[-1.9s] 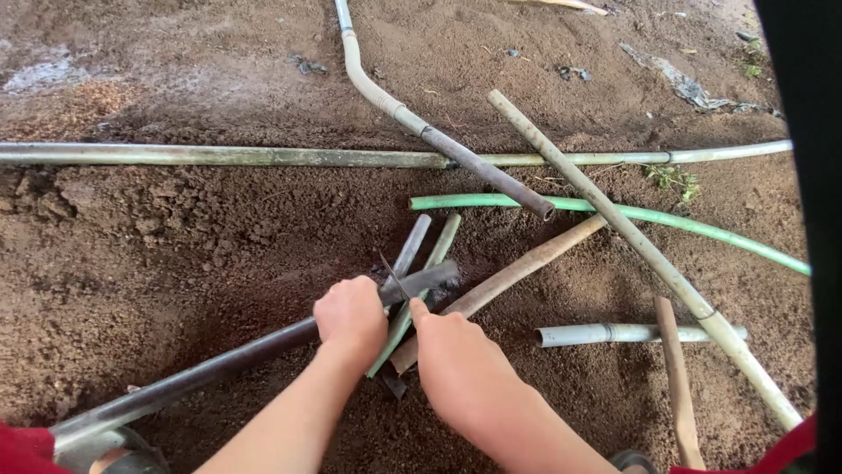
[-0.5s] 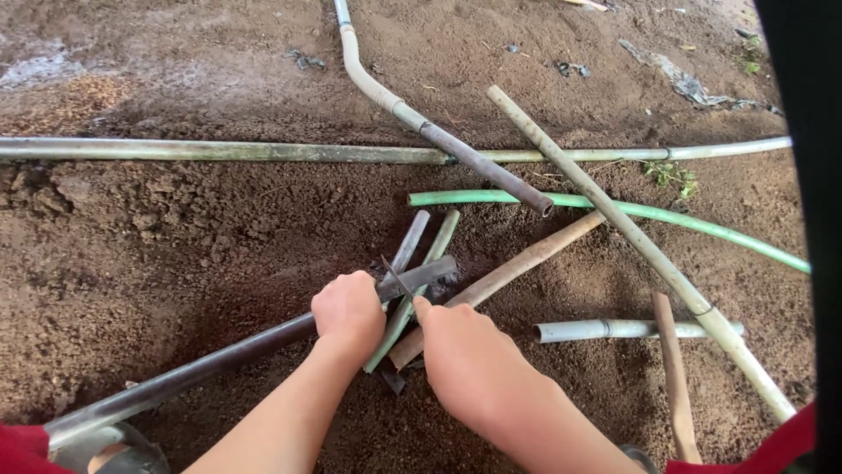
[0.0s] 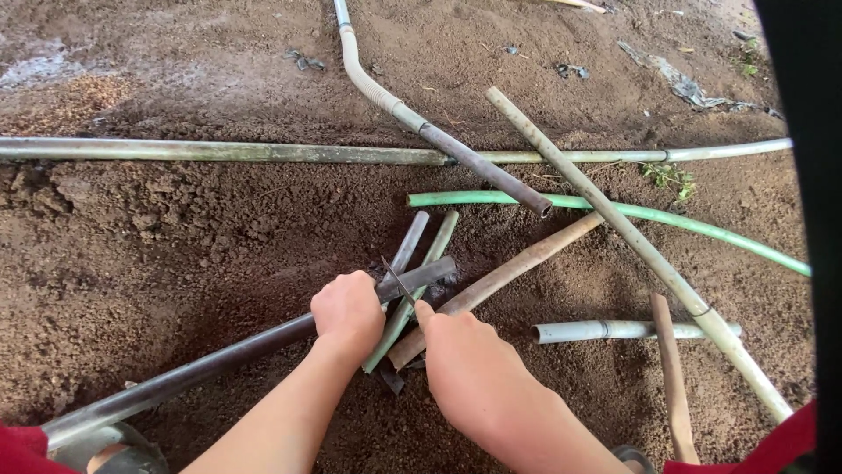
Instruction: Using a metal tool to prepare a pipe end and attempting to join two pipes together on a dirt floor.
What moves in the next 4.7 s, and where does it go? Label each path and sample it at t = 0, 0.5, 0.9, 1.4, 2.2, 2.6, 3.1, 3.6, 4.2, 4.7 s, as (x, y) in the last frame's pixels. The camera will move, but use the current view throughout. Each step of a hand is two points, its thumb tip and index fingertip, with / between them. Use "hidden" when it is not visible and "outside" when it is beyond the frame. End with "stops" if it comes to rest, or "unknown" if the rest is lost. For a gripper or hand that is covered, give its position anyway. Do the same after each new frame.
right hand: (466, 356)/(422, 307) (462, 351)/(419, 298) (462, 352)/(420, 300) (461, 354)/(420, 306) (456, 343)/(417, 298) (450, 345)/(416, 293) (463, 358)/(419, 298) (460, 354)/(422, 303) (465, 349)/(425, 323) (457, 345)/(420, 306)

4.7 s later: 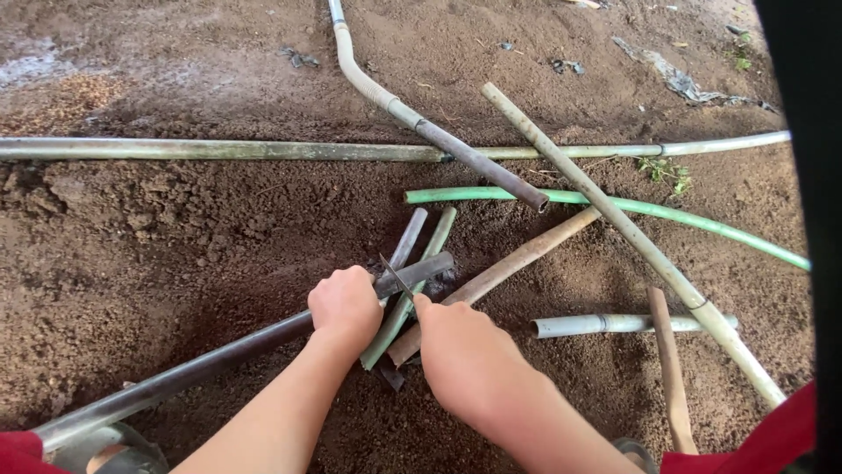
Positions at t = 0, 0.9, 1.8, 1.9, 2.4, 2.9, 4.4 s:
left hand: (367, 300)/(370, 305) (372, 303)/(371, 307) (353, 283)/(360, 284) (359, 291)/(360, 281) (357, 288)/(364, 292) (370, 301)/(360, 272) (351, 287)/(355, 279)
right hand: (458, 340)/(421, 303) (463, 356)/(424, 302) (454, 352)/(413, 289) (460, 346)/(414, 289) (465, 358)/(416, 292) (465, 374)/(414, 297) (465, 374)/(416, 293)

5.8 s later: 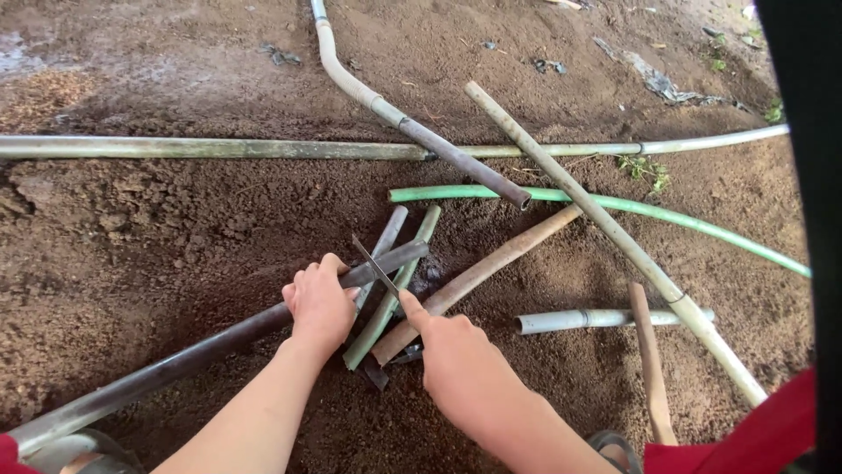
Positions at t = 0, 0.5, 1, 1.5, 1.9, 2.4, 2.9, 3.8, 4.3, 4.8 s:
thin metal cutting blade: (383, 275) (367, 269) (366, 259) (374, 240) (377, 266) (372, 260) (368, 256) (372, 256) (370, 253) (366, 250)
right hand: (454, 361)/(400, 293) (431, 364)/(379, 296) (437, 341)/(388, 277) (439, 325)/(400, 265) (456, 353)/(401, 289) (443, 350)/(393, 281) (430, 334)/(386, 275) (439, 329)/(390, 273) (436, 325)/(388, 271) (431, 318)/(386, 267)

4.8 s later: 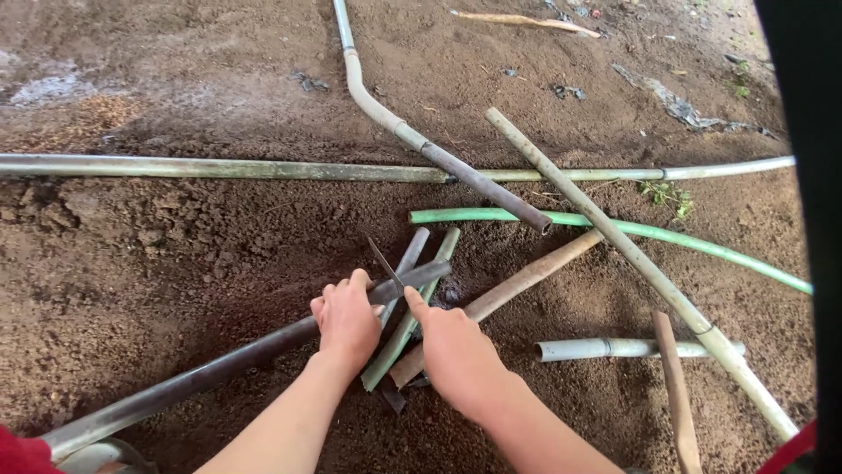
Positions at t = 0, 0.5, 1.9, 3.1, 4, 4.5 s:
long dark grey pipe: (246, 354) (248, 353) (249, 356) (253, 355) (273, 341) (276, 374)
thin metal cutting blade: (391, 271) (393, 272) (402, 278) (399, 274) (493, 243) (513, 251)
left hand: (377, 308)/(373, 295) (377, 309)/(374, 295) (377, 311)/(379, 298) (378, 313)/(379, 295) (406, 286)/(386, 286) (433, 295)/(418, 324)
right hand: (454, 341)/(409, 288) (459, 345)/(411, 290) (441, 345)/(419, 300) (436, 331)/(413, 289) (475, 290)/(484, 293) (464, 257)/(485, 280)

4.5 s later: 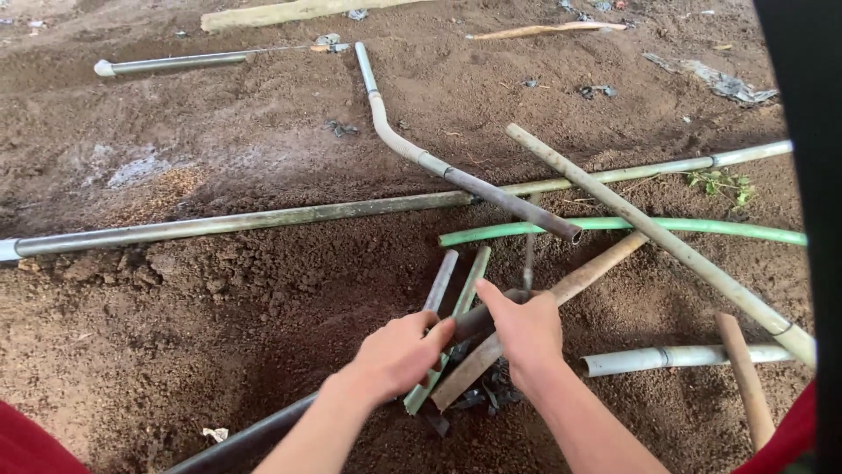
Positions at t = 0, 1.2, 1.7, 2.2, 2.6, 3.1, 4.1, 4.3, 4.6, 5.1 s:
long dark grey pipe: (316, 406) (342, 412) (327, 416) (293, 420) (255, 377) (239, 377) (237, 334) (244, 332) (266, 359) (257, 372)
thin metal cutting blade: (529, 270) (520, 272) (492, 263) (460, 276) (509, 323) (480, 275) (525, 241) (457, 263) (429, 276) (417, 303)
short dark grey pipe piece: (489, 313) (506, 333) (496, 333) (484, 330) (502, 291) (484, 301) (459, 257) (456, 258) (437, 245) (439, 285)
left hand: (454, 321)/(444, 350) (479, 327)/(457, 377) (476, 324)/(451, 376) (462, 307)/(434, 380) (402, 266)/(382, 339) (384, 270)/(369, 341) (407, 229)/(380, 244) (410, 234)/(382, 252) (386, 222)/(371, 274) (373, 236)/(361, 296)
right hand: (479, 281)/(507, 301) (497, 316)/(501, 317) (487, 308)/(490, 310) (464, 306)/(475, 321) (492, 279)/(509, 289) (467, 287)/(485, 299) (510, 307)/(477, 325) (466, 345)/(455, 368) (466, 402)/(453, 390) (464, 418)/(449, 413)

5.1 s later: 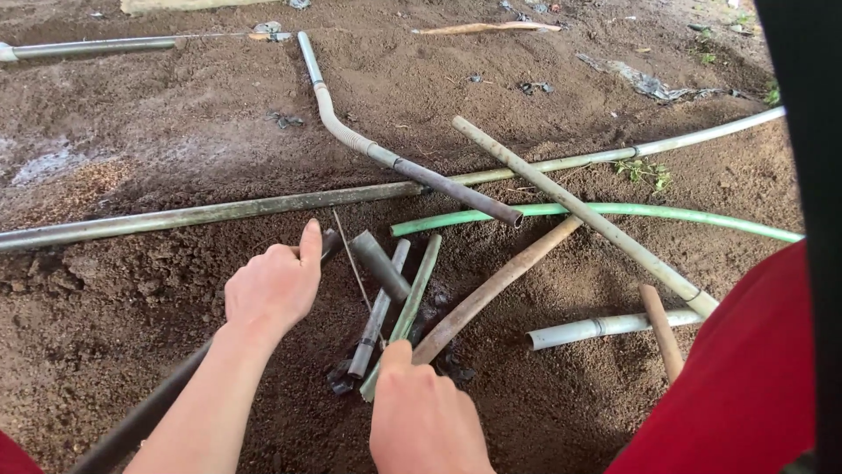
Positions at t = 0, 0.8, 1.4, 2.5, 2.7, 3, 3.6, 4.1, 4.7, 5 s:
long dark grey pipe: (191, 369) (263, 394) (258, 402) (269, 377) (270, 405) (266, 390) (245, 394) (297, 276) (265, 407) (261, 404)
thin metal cutting blade: (360, 286) (389, 290) (381, 294) (362, 303) (362, 278) (348, 278) (342, 298) (321, 295) (346, 264) (351, 267)
short dark grey pipe piece: (383, 269) (420, 311) (412, 313) (388, 284) (410, 297) (398, 292) (380, 284) (355, 270) (402, 295) (390, 279)
left hand: (312, 222)/(304, 285) (352, 288)/(345, 321) (341, 295)/(343, 327) (297, 280)/(314, 317) (323, 291)/(332, 324) (307, 288)/(312, 323) (285, 282)/(307, 325) (259, 277)/(279, 314) (314, 288)/(332, 332) (310, 284)/(323, 317)
right hand: (410, 392)/(395, 390) (424, 376)/(409, 381) (432, 395)/(405, 386) (423, 394)/(412, 402) (410, 351)/(398, 362) (411, 378)/(407, 387) (403, 395)/(397, 399) (411, 429)/(352, 319) (414, 349)/(373, 289) (377, 314)/(368, 280)

